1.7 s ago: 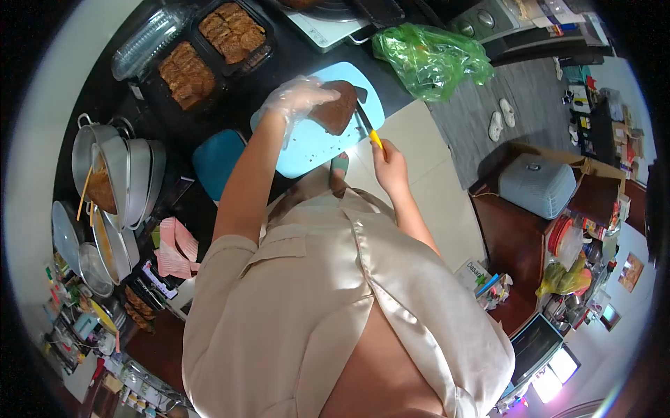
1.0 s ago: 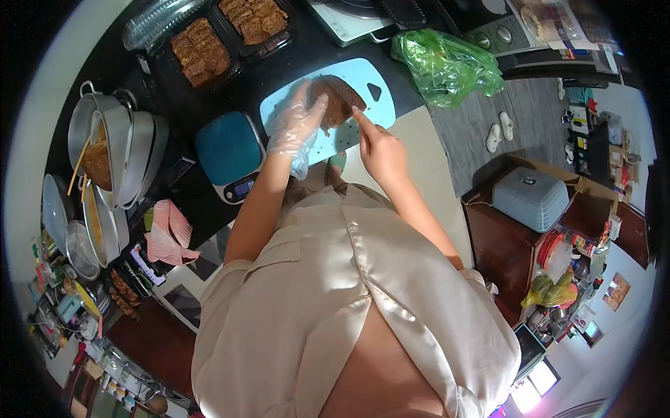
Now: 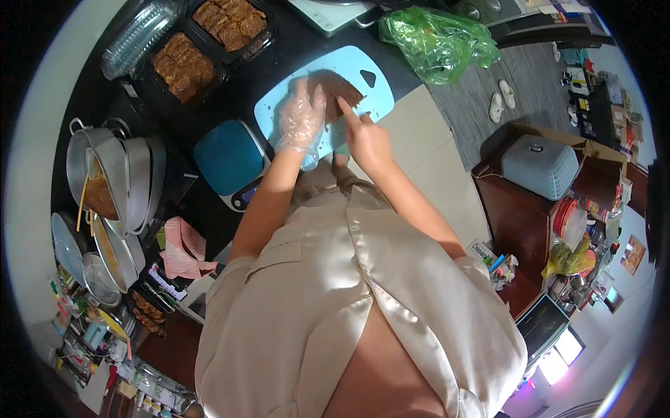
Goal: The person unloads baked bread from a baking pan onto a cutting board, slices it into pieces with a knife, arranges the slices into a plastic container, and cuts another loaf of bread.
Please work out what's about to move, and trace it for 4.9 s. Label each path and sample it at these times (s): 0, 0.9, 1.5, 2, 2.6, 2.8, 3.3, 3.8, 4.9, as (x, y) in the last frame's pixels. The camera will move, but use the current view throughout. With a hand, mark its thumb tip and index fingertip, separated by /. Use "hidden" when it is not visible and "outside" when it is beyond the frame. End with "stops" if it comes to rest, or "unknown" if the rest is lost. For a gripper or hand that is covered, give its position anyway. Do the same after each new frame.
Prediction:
yellow-handled knife: (333, 95) (352, 119) (355, 124) (373, 105) (343, 116) (342, 113) (333, 100) (344, 118) (326, 104)
brown bread loaf piece: (334, 96) (327, 100) (317, 110) (312, 110) (320, 110) (323, 107) (324, 106) (326, 106) (323, 111)
left hand: (321, 89)/(308, 81) (308, 94)/(299, 88) (307, 102)/(301, 94) (309, 126)/(298, 106) (329, 117)/(315, 97) stops
right hand: (351, 126)/(343, 95) (373, 154)/(367, 131) (381, 158)/(374, 139) (386, 129)/(380, 112) (363, 148)/(355, 125) (361, 144)/(351, 121) (353, 139)/(344, 113) (361, 150)/(354, 127) (341, 136)/(335, 111)

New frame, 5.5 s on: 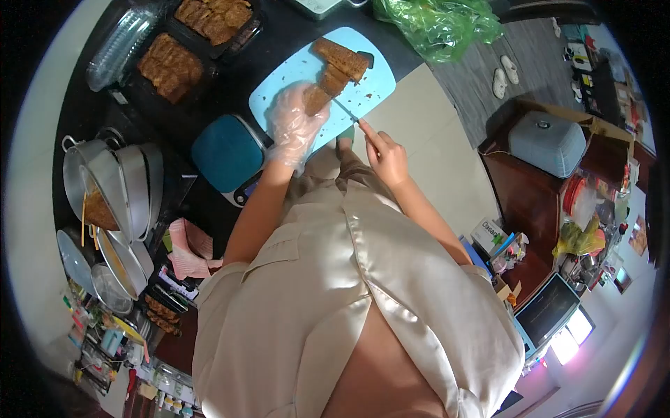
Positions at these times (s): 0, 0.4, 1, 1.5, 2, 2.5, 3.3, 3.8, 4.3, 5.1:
yellow-handled knife: (347, 111) (337, 109) (329, 103) (341, 113) (305, 92) (332, 118) (330, 124) (325, 123) (301, 98) (321, 131)
brown bread loaf piece: (318, 97) (310, 102) (306, 98) (301, 102) (299, 107) (300, 104) (301, 107) stops
left hand: (325, 105)/(308, 87) (317, 108)/(304, 92) (318, 108)/(306, 91) (318, 114)/(300, 93) (315, 115)/(300, 98) (313, 113)/(301, 96) (308, 124)/(292, 106) (308, 118)/(297, 103) (309, 119)/(296, 104) (303, 127)/(289, 111)
right hand: (368, 143)/(361, 122) (357, 138)/(347, 115) (348, 135)/(339, 110) (363, 141)/(354, 120) (333, 124)/(321, 102) (347, 143)/(339, 120) (352, 156)/(341, 133) (341, 150)/(331, 126) (326, 138)/(316, 110) (344, 163)/(332, 140)

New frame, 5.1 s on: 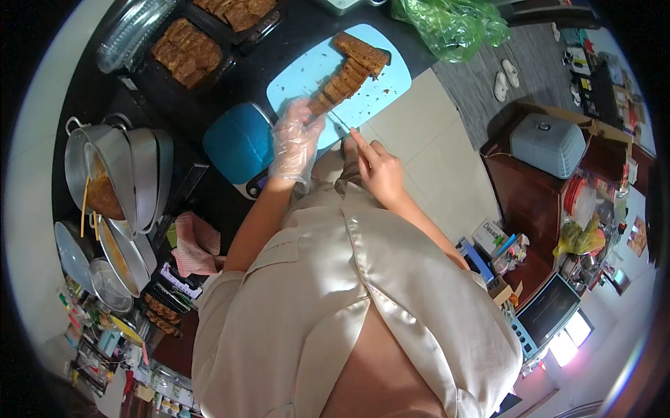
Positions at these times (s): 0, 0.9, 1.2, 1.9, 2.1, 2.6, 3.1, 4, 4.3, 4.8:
yellow-handled knife: (340, 122) (323, 104) (335, 115) (404, 87) (404, 84) (408, 90) (357, 118) (362, 96) (358, 110) (332, 87)
brown bread loaf piece: (333, 92) (336, 92) (342, 87) (356, 60) stops
brown bread loaf half: (361, 53) (361, 53) (361, 53) (361, 53) (361, 53) (371, 56) (340, 8) (330, 97) stops
left hand: (322, 118)/(308, 102) (328, 116)/(312, 102) (316, 119)/(298, 104) (353, 83)/(337, 52) (354, 81)/(333, 47) (358, 61)/(369, 44) (354, 29)/(335, 2) (339, 108)/(323, 89) stops
right hand: (362, 155)/(353, 131) (350, 142)/(338, 117) (359, 147)/(349, 123) (410, 110)/(411, 91) (410, 108)/(412, 88) (411, 110)/(414, 91) (380, 136)/(369, 112) (383, 119)/(371, 97) (382, 139)/(370, 115) (367, 126)/(354, 100)

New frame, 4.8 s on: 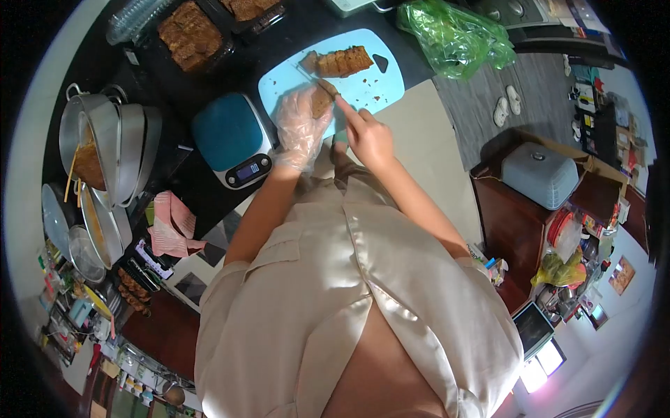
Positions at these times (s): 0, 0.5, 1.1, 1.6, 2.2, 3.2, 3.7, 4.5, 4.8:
yellow-handled knife: (322, 87) (340, 104) (345, 115) (340, 115) (323, 100) (311, 95) (331, 119) (335, 121) (311, 96)
brown bread loaf half: (321, 99) (322, 101) (315, 107) (315, 107) (315, 108) (308, 111) (313, 113) (309, 111) (309, 109)
left hand: (329, 108)/(314, 89) (328, 106)/(316, 88) (324, 118)/(305, 95) (321, 112)/(309, 95) (323, 113)/(312, 96) (316, 117)/(304, 101) stops
right hand: (352, 130)/(342, 102) (358, 136)/(350, 109) (366, 144)/(355, 119) (356, 142)/(348, 118) (347, 138)/(339, 114) (340, 133)/(329, 108) (347, 150)/(341, 127) (356, 150)/(346, 127) (338, 130)/(328, 107)

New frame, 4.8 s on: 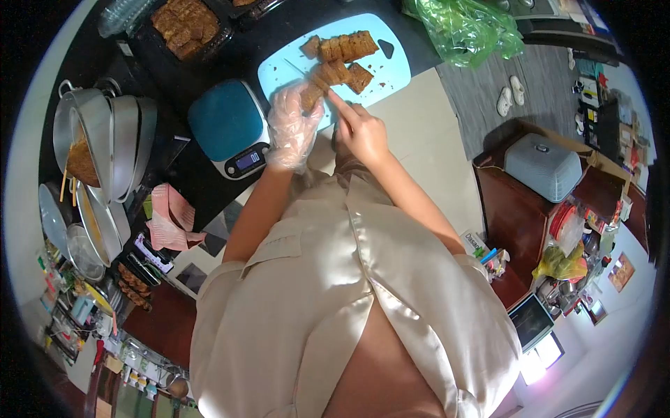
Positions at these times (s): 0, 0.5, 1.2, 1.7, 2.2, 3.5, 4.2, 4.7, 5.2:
yellow-handled knife: (314, 82) (340, 110) (335, 112) (335, 113) (314, 94) (334, 118) (389, 53) (387, 62) (387, 62)
brown bread loaf half: (311, 95) (311, 96) (308, 100) (310, 99) (312, 98) (324, 84) stops
left hand: (319, 104)/(306, 87) (317, 103)/(305, 87) (311, 113)/(297, 97) (313, 110)/(300, 95) (314, 112)/(303, 96) (303, 109)/(289, 97) (300, 75)/(288, 59) (313, 34)/(304, 23) (328, 48)/(318, 36)
right hand: (342, 117)/(332, 93) (355, 138)/(347, 114) (357, 143)/(346, 119) (355, 146)/(345, 121) (344, 139)/(335, 114) (356, 147)/(347, 124) (402, 79)/(406, 63) outside outside/(485, 2)

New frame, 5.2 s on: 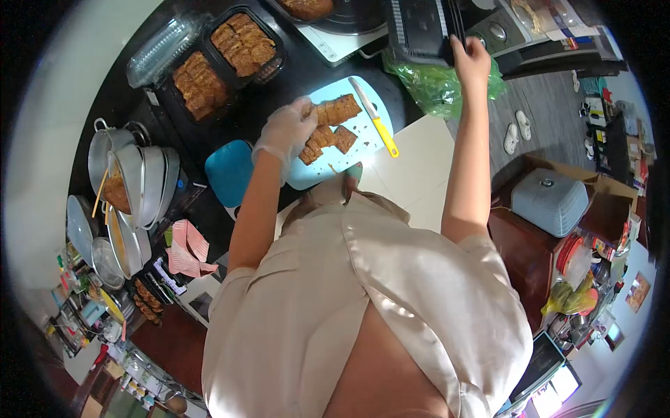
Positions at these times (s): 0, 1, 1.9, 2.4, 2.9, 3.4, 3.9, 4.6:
black plastic container: (421, 27) (409, 97) (367, 112) (365, 123) (367, 125) (390, 111) (409, 111) (367, 117)
square brown bread slice: hidden hidden (330, 102) (357, 88) (362, 85) (402, 74) (422, 77) (375, 77)
square brown bread slice: hidden hidden hidden hidden hidden hidden (347, 109) (377, 97)
left hand: (313, 116)/(307, 103) (322, 121)/(316, 106) (324, 96)/(320, 82) (356, 98)/(345, 69) (366, 98)/(351, 59) (319, 77)/(318, 50) (338, 113)/(329, 105) (377, 102)/(371, 82)
right hand: (449, 38)/(457, 46) (435, 122)/(436, 130) (398, 119)/(406, 122) (393, 140)/(393, 127) (392, 142)/(393, 129) (418, 138)/(418, 127) (434, 138)/(433, 128) (395, 137)/(396, 126)

